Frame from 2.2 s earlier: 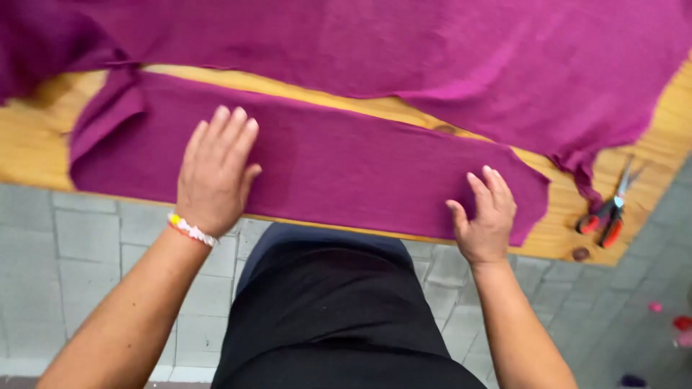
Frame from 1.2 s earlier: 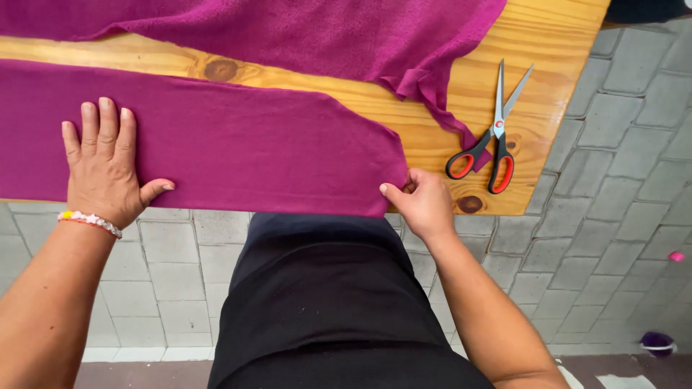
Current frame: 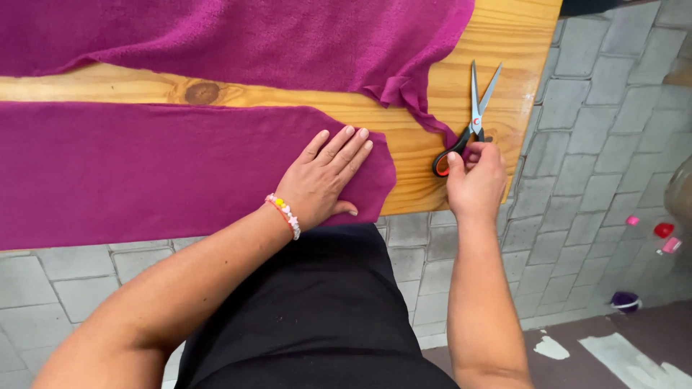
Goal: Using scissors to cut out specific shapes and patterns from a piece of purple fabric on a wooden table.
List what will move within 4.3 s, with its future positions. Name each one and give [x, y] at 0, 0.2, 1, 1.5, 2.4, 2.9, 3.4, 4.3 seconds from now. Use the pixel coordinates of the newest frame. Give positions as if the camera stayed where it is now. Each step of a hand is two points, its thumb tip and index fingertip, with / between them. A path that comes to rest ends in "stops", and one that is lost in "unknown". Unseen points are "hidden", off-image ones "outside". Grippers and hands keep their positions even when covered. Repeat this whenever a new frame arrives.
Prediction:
black and red scissors: [475, 125] [470, 126] [468, 140] [512, 150] [446, 139] [424, 137] [417, 139] [417, 138]
left hand: [354, 218]/[372, 144] [357, 220]/[371, 148] [365, 219]/[373, 153] [366, 213]/[380, 162] [380, 221]/[382, 171] stops
right hand: [451, 157]/[471, 149] [450, 167]/[485, 146] [488, 172]/[493, 162] [529, 183]/[507, 172] [474, 171]/[493, 132] [449, 169]/[462, 134] [442, 169]/[454, 133] [455, 147]/[455, 130]

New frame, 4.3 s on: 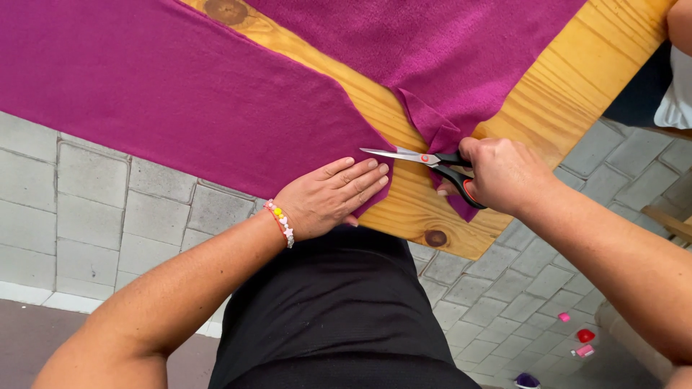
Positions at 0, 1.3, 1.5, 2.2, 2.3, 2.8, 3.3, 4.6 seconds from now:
black and red scissors: [430, 160] [418, 165] [412, 167] [396, 178] [392, 178] [386, 177] [376, 176] [353, 175]
left hand: [362, 225]/[385, 180] [362, 227]/[386, 181] [353, 242]/[384, 196] [297, 212]/[352, 176] [298, 211]/[351, 177] [300, 211]/[350, 179] [292, 202]/[336, 174] [268, 179]/[323, 157]
right hand: [463, 186]/[470, 169] [426, 197]/[457, 175] [417, 204]/[449, 179] [399, 212]/[429, 201] [390, 214]/[425, 201] [379, 212]/[415, 210] [365, 212]/[401, 214] [330, 204]/[364, 216]

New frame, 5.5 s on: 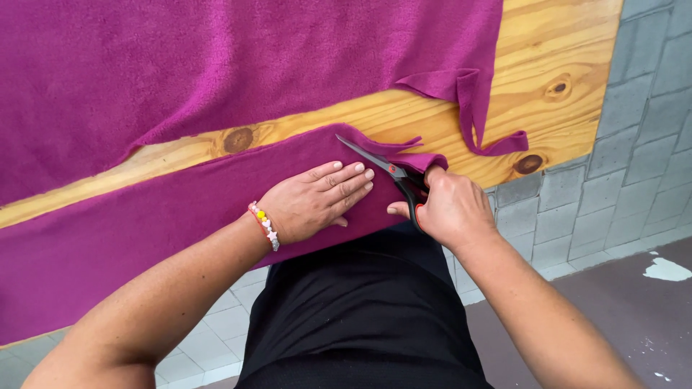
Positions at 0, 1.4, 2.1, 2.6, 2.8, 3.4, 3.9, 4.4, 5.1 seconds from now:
black and red scissors: [397, 172] [396, 168] [394, 165] [389, 170] [387, 169] [384, 167] [380, 164] [373, 160] [370, 157]
left hand: [350, 226]/[370, 187] [351, 228]/[369, 188] [335, 225]/[356, 182] stops
right hand: [395, 208]/[430, 196] [397, 209]/[432, 189] [400, 199]/[434, 184] [390, 209]/[423, 197] [388, 208]/[421, 195] [386, 204]/[419, 192] [379, 201]/[414, 192] [373, 196]/[408, 186] [371, 193]/[406, 182]

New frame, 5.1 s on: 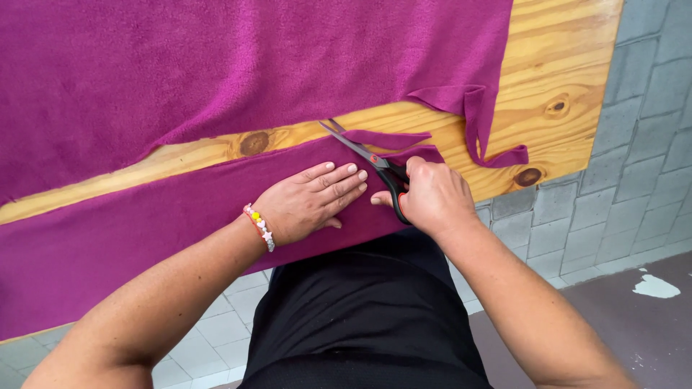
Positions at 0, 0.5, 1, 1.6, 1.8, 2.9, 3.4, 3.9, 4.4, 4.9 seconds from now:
black and red scissors: [379, 163] [439, 164] [527, 143] [597, 122] [572, 128] [509, 135] [512, 117] [485, 123] [473, 131] [466, 133]
small purple fabric scrap: [387, 139] [387, 139] [421, 134] [587, 45] stops
left hand: [343, 228]/[363, 188] [342, 230]/[364, 188] [397, 117]/[395, 121] [528, 161]/[562, 108] [445, 208]/[432, 153] [454, 237]/[452, 171] [421, 238]/[430, 179] stops
right hand: [380, 197]/[413, 188] [421, 210]/[435, 208] [494, 178]/[519, 177] [553, 154]/[573, 156] [540, 164]/[562, 153] [515, 174]/[559, 151] [546, 149]/[572, 112] [520, 150]/[547, 109] [505, 160]/[526, 117] [506, 148]/[522, 120]

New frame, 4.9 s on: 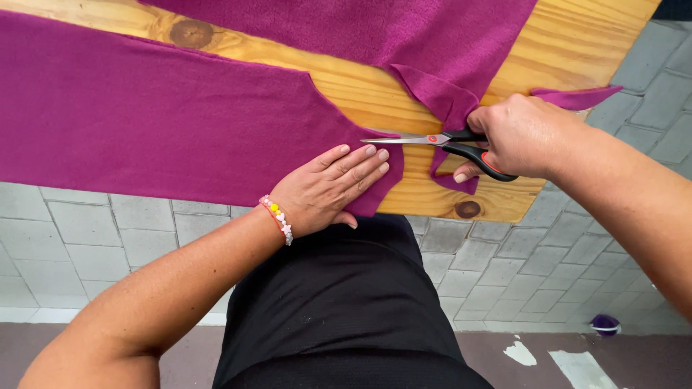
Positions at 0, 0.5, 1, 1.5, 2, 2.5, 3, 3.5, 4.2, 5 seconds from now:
black and red scissors: [438, 139] [440, 138] [432, 142] [430, 142] [419, 148] [414, 156] [404, 157] [391, 163] [379, 167] [365, 166]
left hand: [358, 227]/[386, 168] [358, 227]/[387, 167] [360, 228]/[387, 170] [361, 226]/[387, 172] [361, 230]/[388, 177] [354, 243]/[384, 188] [294, 209]/[334, 162] stops
right hand: [468, 169]/[493, 148] [458, 174]/[493, 144] [469, 167]/[483, 138] [454, 171]/[483, 145] [438, 181]/[466, 154] [423, 193]/[455, 164] [412, 191]/[447, 173] [398, 202]/[433, 181] [373, 210]/[415, 195] [359, 202]/[395, 195]

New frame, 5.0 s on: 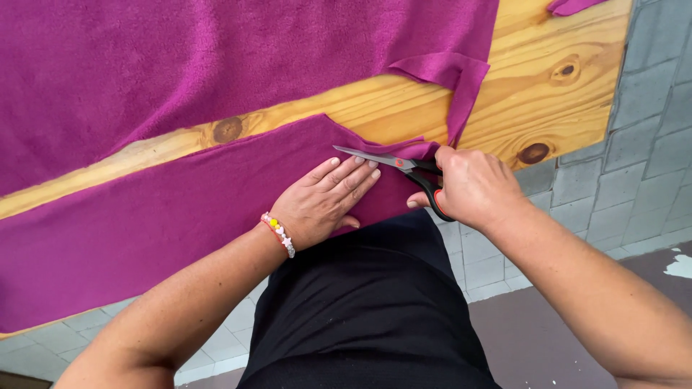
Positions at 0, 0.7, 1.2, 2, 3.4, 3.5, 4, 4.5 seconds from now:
black and red scissors: [404, 165] [401, 169] [392, 165] [385, 165] [368, 168] [368, 167] [365, 168] [360, 166]
left hand: [359, 227]/[377, 175] [346, 234]/[362, 181] [318, 220]/[333, 169] stops
right hand: [412, 200]/[445, 178] [407, 209]/[442, 189] [397, 201]/[432, 184] [391, 201]/[424, 186] [365, 204]/[401, 195] [364, 204]/[400, 196] [354, 209]/[392, 198] [351, 203]/[390, 198]

